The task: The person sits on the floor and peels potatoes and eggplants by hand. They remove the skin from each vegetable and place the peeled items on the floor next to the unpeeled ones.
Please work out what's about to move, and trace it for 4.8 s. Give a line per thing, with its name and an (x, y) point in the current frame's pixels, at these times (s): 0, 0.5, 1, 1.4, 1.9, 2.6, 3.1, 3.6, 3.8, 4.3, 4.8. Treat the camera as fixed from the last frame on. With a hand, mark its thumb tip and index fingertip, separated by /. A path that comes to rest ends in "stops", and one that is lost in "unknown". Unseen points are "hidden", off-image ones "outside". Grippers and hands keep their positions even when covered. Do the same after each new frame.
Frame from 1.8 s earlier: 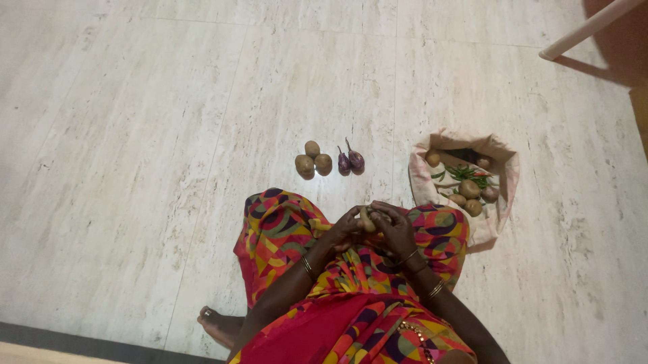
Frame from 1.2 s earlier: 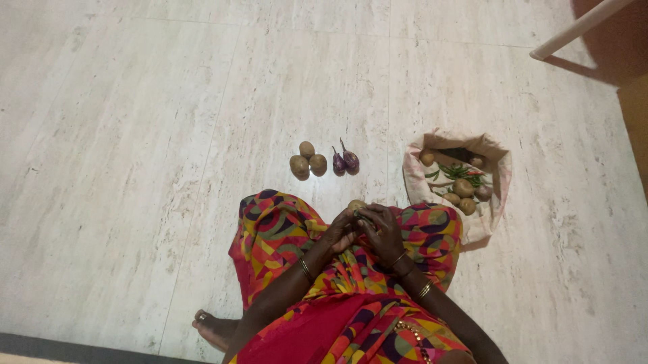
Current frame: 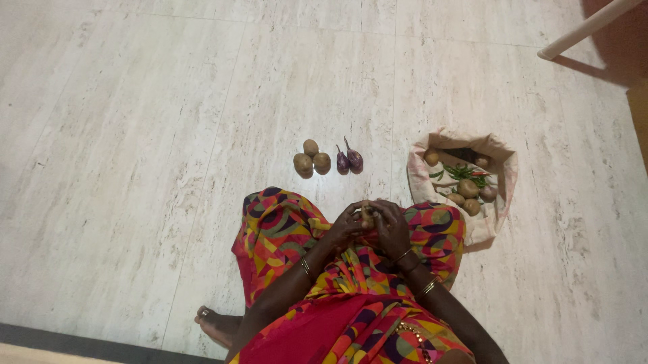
left hand: (368, 223)/(367, 203) (357, 210)/(362, 203) (365, 221)/(369, 202) (358, 210)/(361, 201) (356, 213)/(364, 204) (349, 205)/(359, 201) (366, 219)/(366, 204) (371, 227)/(373, 208) (359, 213)/(369, 205) (360, 219)/(370, 198) (352, 206)/(363, 211)

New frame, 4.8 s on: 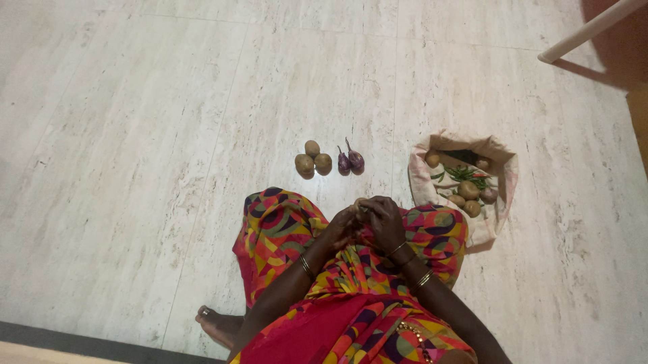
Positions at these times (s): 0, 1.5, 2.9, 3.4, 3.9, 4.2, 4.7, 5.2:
small dark green scrubber: (362, 210) (370, 205) (368, 210) (370, 203) (366, 212) (370, 206) (379, 204) (371, 203)
left hand: (351, 206)/(363, 211) (361, 215)/(361, 191) (358, 207)/(365, 207) (348, 205)/(368, 208) (354, 206)/(359, 205) (357, 210)/(366, 200) (363, 219)/(373, 208) (359, 211)/(362, 202)
right hand: (371, 211)/(363, 203) (374, 207)/(369, 199) (376, 211)/(367, 203) (376, 206)/(369, 198) (372, 213)/(366, 204) (377, 208)/(370, 202) (382, 205)/(376, 196) (380, 209)/(371, 197)

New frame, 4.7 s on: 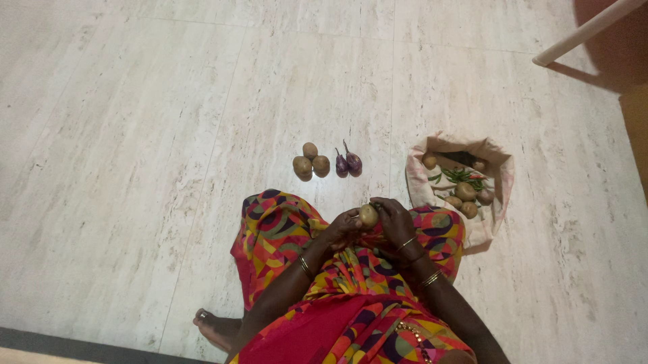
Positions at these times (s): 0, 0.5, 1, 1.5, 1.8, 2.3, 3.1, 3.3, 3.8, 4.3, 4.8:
light brown potato: (368, 215) (359, 210) (360, 211) (368, 218) (355, 208) (352, 204) (360, 210) (358, 208) (344, 189) (298, 164) (282, 155)
small dark green scrubber: (376, 206) (368, 205) (367, 206) (372, 206) hidden hidden (368, 202) (367, 204) (364, 207) (387, 209) (408, 220)
left hand: (360, 221)/(370, 210) (356, 213)/(359, 204) (361, 218)/(360, 200) (365, 226)/(370, 208) (357, 211)/(353, 203) (350, 207)/(350, 201) (360, 216)/(361, 204) (359, 213)/(358, 204) (343, 192)/(338, 183) (307, 170)/(292, 153) (290, 148)/(277, 144)
right hand: (379, 207)/(373, 199) (377, 212)/(368, 200) (372, 215)/(367, 201) (378, 212)/(370, 200) (370, 216)/(361, 206) (364, 213)/(356, 205) (373, 207)/(367, 197) (371, 207)/(365, 198) (366, 210)/(360, 202) (388, 210)/(382, 200) (411, 215)/(403, 210)

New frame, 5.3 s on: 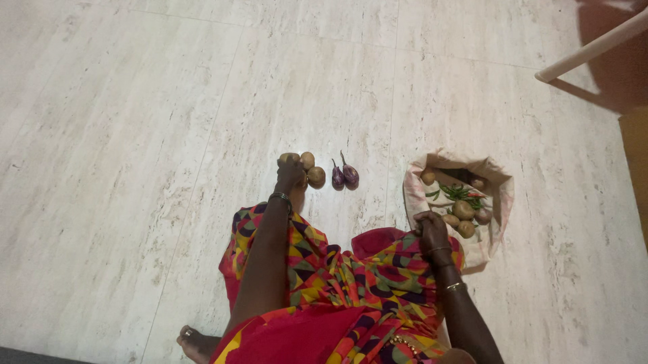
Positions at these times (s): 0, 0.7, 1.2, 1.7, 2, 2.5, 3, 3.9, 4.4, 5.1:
small golden onion: (427, 177) (427, 177) (423, 184) (419, 191) (388, 206) (350, 232) (350, 219) (355, 216) (368, 227) (361, 227)
small dark green scrubber: (418, 226) hidden hidden hidden hidden hidden hidden hidden (373, 213) (370, 209)
left hand: (304, 158)/(294, 153) (315, 194)/(314, 195) (319, 199)/(318, 199) (323, 202)/(322, 203) (346, 203)/(347, 204) (347, 221)/(355, 222) (354, 213)/(360, 212) (361, 212)/(365, 211) (369, 224)/(369, 219) (370, 223)/(368, 217)
right hand: (422, 214)/(418, 215) (387, 204)/(389, 194) (407, 188)/(410, 185) (411, 190)/(430, 179) (378, 205)/(388, 195) (346, 232)/(344, 224) (356, 223)/(357, 212) (366, 215)/(361, 210) (379, 207)/(371, 207) (371, 212)/(372, 203)

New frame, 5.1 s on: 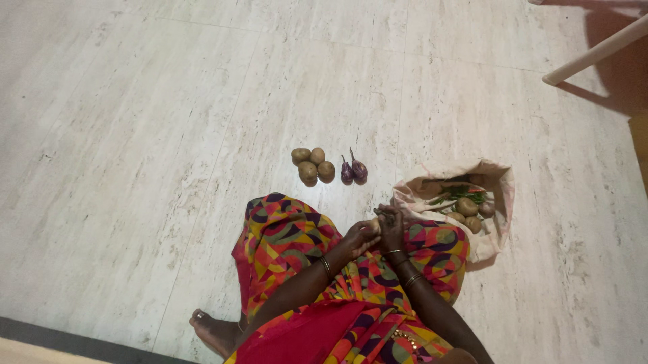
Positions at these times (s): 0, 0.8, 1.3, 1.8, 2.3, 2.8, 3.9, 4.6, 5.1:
small golden onion: (374, 225) (372, 220) (368, 222) (373, 226) (365, 218) (369, 227) (361, 216) (369, 223) (361, 219)
small dark green scrubber: (380, 212) (375, 214) (372, 216) (370, 216) (365, 215) (374, 211) (367, 219) (375, 216) hidden
left hand: (379, 226)/(377, 220) (371, 220)/(373, 216) (369, 218)/(369, 221) (372, 222)/(375, 222) (364, 217)/(365, 218) (372, 223)/(374, 222) (362, 216)/(358, 212) (369, 227)/(365, 218) (363, 220)/(361, 218)
right hand: (381, 215)/(382, 207) (382, 213)/(375, 205) (375, 221)/(374, 212) (382, 213)/(377, 213) (368, 219)/(368, 212) (374, 217)/(375, 211) (373, 225)/(370, 213) (378, 225)/(375, 209) (375, 227)/(369, 220)

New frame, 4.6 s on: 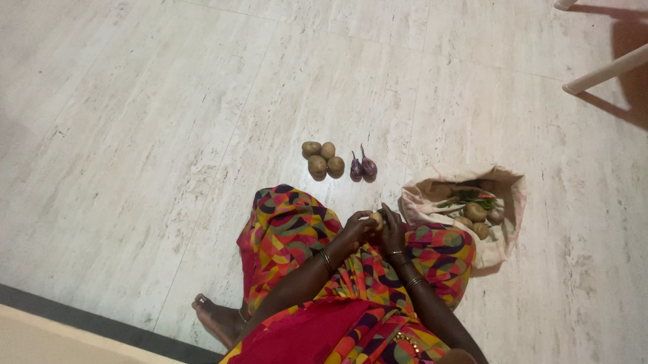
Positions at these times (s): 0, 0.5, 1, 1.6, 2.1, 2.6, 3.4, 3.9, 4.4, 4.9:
small golden onion: (376, 219) (367, 215) (364, 214) (364, 212) (376, 222) (380, 221) (365, 214) (373, 217) (363, 211) (375, 215)
left hand: (375, 223)/(372, 214) (369, 215)/(368, 213) (365, 211)/(368, 208) (369, 212)/(369, 207) (375, 220)/(376, 215) (376, 219)/(378, 213) (368, 213)/(366, 209) (373, 221)/(378, 212) (368, 210)/(361, 206) (373, 222)/(371, 211)
right hand: (384, 222)/(383, 205) (382, 224)/(376, 216) (377, 221)/(375, 216) (376, 219)/(377, 212) (384, 214)/(381, 208) (387, 211)/(384, 207) (374, 221)/(368, 207) (382, 218)/(376, 205) (376, 219)/(371, 209) (386, 219)/(380, 206)

